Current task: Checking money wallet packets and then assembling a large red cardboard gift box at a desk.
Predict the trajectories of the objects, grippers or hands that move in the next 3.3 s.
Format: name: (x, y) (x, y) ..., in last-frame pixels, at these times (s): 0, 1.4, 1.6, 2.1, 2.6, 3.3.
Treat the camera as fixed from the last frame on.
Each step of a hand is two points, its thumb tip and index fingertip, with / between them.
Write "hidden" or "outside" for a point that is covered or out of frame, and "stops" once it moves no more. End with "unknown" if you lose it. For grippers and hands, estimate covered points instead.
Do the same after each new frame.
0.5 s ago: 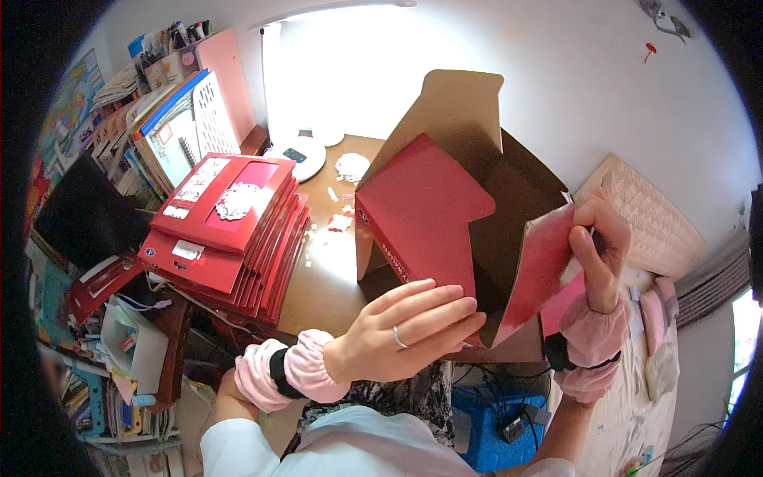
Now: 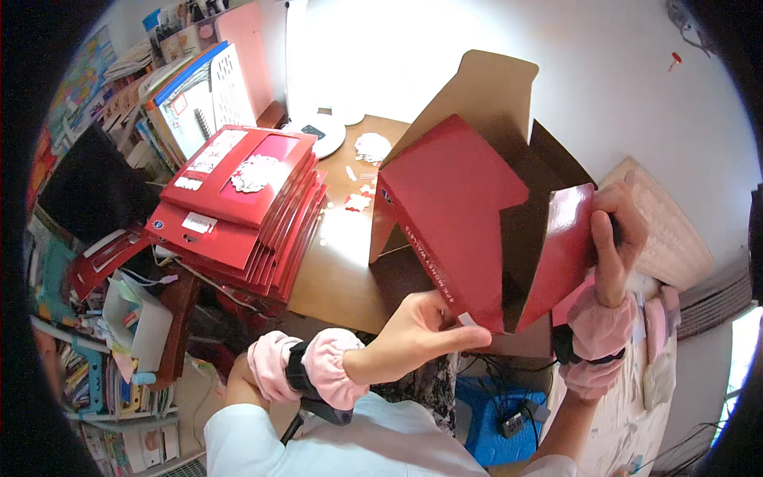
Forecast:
large red cardboard gift box: (489, 221) (523, 215) (517, 212) (498, 215) (495, 225) (499, 233)
left hand: (482, 338)/(486, 302) (468, 310)/(471, 287) (433, 296)/(443, 264) (371, 229)/(385, 204) (381, 270)/(361, 177) (386, 324)/(367, 252)
right hand: (587, 213)/(595, 222) (665, 213)/(665, 188) (633, 212)/(633, 191) (555, 254)/(553, 212) (522, 264)/(509, 235) (554, 278)/(552, 237)

